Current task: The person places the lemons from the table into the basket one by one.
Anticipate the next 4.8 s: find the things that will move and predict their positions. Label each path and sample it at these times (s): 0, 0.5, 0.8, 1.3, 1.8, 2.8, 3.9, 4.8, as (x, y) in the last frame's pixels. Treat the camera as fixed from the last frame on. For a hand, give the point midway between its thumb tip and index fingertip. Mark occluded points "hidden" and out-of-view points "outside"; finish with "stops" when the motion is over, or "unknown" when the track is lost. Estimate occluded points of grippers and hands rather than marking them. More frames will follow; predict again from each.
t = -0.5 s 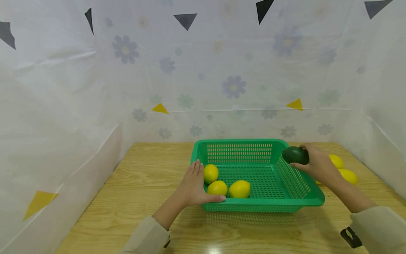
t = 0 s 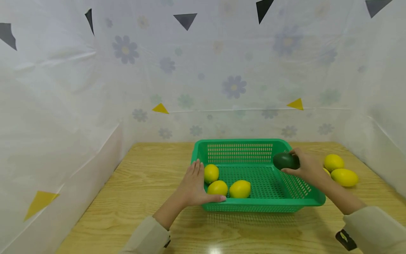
dark green avocado: (287, 162) (279, 169) (275, 175) (271, 185) (269, 191) (273, 195) stops
right hand: (287, 163) (279, 170) (275, 177) (271, 187) (270, 192) (276, 174) (314, 154) (315, 165)

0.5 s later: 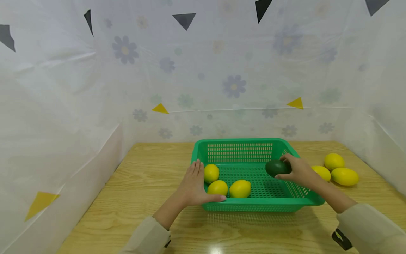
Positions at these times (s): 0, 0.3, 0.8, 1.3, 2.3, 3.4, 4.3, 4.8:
dark green avocado: (279, 169) (275, 175) (271, 185) (269, 190) (273, 194) stops
right hand: (279, 170) (275, 176) (271, 186) (271, 192) (276, 173) (314, 154) (315, 164) (314, 172)

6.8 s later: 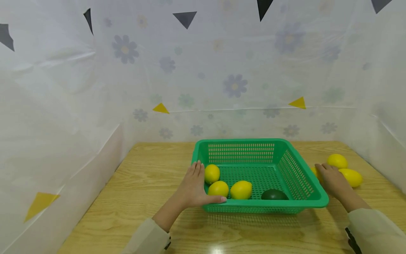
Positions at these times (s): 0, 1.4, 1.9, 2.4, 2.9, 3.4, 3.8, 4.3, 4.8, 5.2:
yellow lemon: (318, 174) (318, 174) (318, 171) (320, 168) (325, 161) (326, 159) (321, 158) (312, 157) (305, 156) (297, 157)
right hand: (319, 173) (319, 174) (319, 174) (323, 170) (327, 163) (328, 160) (323, 159) (314, 158) (306, 158) (299, 158)

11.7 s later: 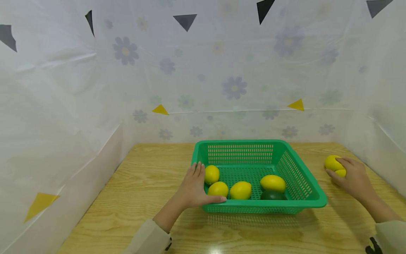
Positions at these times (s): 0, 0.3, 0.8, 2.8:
right hand: (333, 164) (337, 167) (341, 171) (341, 176)

